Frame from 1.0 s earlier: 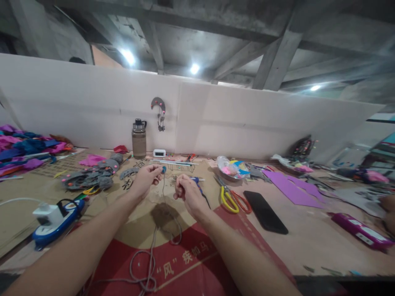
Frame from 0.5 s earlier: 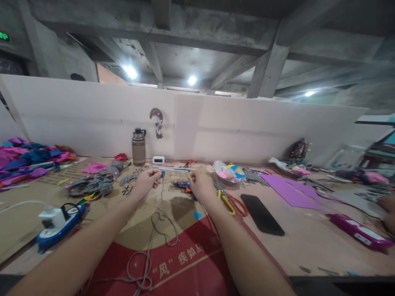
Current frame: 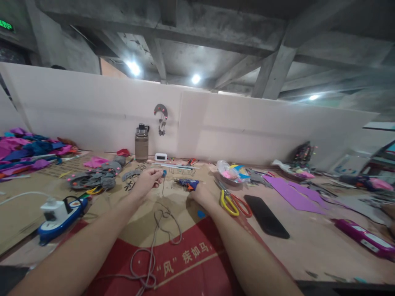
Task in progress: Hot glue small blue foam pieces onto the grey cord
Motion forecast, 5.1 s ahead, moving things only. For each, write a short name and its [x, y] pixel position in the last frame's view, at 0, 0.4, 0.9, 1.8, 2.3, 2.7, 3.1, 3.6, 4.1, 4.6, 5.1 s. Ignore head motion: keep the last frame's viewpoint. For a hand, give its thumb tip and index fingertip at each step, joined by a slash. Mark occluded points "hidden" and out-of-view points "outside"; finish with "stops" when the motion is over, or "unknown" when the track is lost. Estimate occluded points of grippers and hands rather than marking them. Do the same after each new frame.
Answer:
blue hot glue gun: [189, 184] [189, 166] [169, 170] [164, 175] [166, 175] [166, 175] [166, 175] [166, 175] [166, 175] [172, 172] [173, 187]
left hand: [165, 172]/[163, 177] [161, 170]/[161, 174] [158, 167]/[157, 170] [160, 168]/[159, 171] [161, 169]/[159, 171] [160, 169]/[159, 172] [160, 168]/[159, 172] [161, 169]/[159, 172] [160, 168]/[159, 172] [158, 168]/[157, 171] [165, 172]/[166, 174]
right hand: [194, 195]/[194, 191] [192, 178]/[193, 172] [181, 180]/[182, 175] [180, 183]/[179, 174] [181, 183]/[181, 174] [182, 183]/[181, 175] [181, 183]/[181, 175] [182, 183]/[181, 175] [180, 183]/[180, 174] [183, 180]/[185, 172] [187, 180]/[191, 180]

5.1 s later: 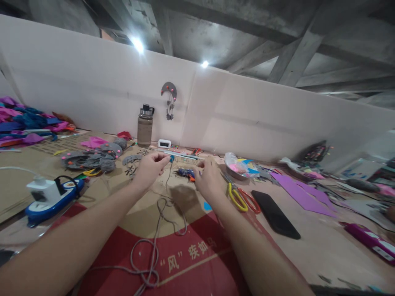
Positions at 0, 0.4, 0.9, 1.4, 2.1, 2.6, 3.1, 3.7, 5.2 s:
grey cord with blue foam tip: [172, 159] [178, 165] [181, 171] [182, 172] [183, 172] [182, 172] [183, 173] [179, 172] [162, 152]
left hand: [172, 157]/[171, 159] [179, 162]/[178, 163] [182, 167]/[181, 169] [183, 169]/[182, 171] [182, 173]/[183, 173] [178, 171]/[179, 172] [182, 173]/[183, 174] [178, 170]/[178, 173] [163, 150]/[161, 152]
right hand: [194, 168]/[199, 168] [182, 168]/[185, 166] [186, 167]/[185, 167] [186, 168]/[185, 168] [186, 170]/[185, 170] [188, 167]/[182, 167] [187, 170]/[185, 171] [185, 172]/[183, 171] unknown

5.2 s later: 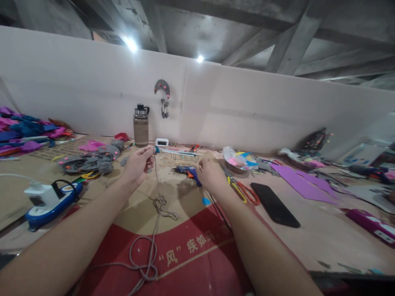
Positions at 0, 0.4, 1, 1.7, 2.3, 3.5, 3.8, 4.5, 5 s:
grey cord with blue foam tip: [157, 151] [155, 149] [156, 153] [157, 154] [160, 154] [159, 154] [158, 154] [169, 159] [175, 165]
blue hot glue gun: [189, 172] [188, 171] [195, 143] [182, 152] [180, 154] [180, 155] [181, 154] [179, 170] hidden
left hand: [157, 149]/[155, 151] [154, 148]/[154, 149] [156, 150]/[155, 154] [158, 150]/[157, 155] [159, 151]/[159, 156] [160, 151]/[158, 156] [158, 151]/[157, 154] [167, 160]/[167, 159] [173, 164]/[174, 164]

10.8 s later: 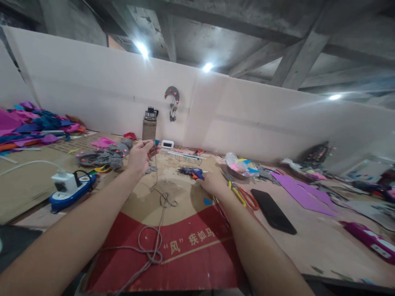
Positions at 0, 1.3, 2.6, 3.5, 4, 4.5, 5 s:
grey cord with blue foam tip: [156, 144] [166, 152] [168, 154] [169, 153] [169, 154] [165, 153] [180, 166]
blue hot glue gun: hidden [190, 156] [189, 158] [189, 157] [189, 157] [195, 156] [196, 173]
left hand: [155, 142]/[153, 142] [166, 150]/[163, 153] [168, 152]/[166, 153] [169, 152]/[166, 153] [169, 152]/[166, 154] [165, 151]/[163, 153] [178, 165]/[181, 166]

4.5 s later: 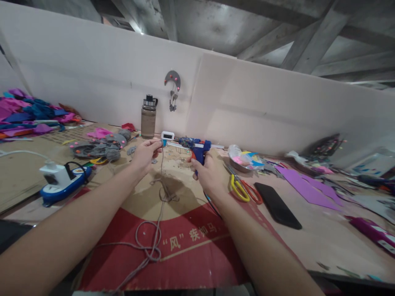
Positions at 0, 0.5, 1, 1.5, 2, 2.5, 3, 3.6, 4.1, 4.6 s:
grey cord with blue foam tip: [164, 144] [180, 159] [182, 162] stops
blue hot glue gun: [197, 148] [197, 165] [205, 166] [205, 166] [205, 166] [205, 166] [205, 166] [205, 166] [205, 166] hidden
left hand: [164, 142]/[162, 144] [178, 158]/[181, 158] [177, 157]/[179, 158] [180, 162]/[180, 163] [180, 164]/[179, 165] [179, 164]/[178, 166] [180, 164]/[179, 165] [179, 163]/[178, 164] [179, 161]/[178, 162] [182, 161]/[181, 161]
right hand: [194, 158]/[195, 154] [203, 162]/[206, 163] [181, 166]/[187, 156] [184, 161]/[189, 159] [185, 164]/[188, 162] [185, 164]/[188, 162] [185, 165]/[188, 163] [184, 165]/[188, 164] [184, 164]/[187, 163] [187, 162]/[187, 165]

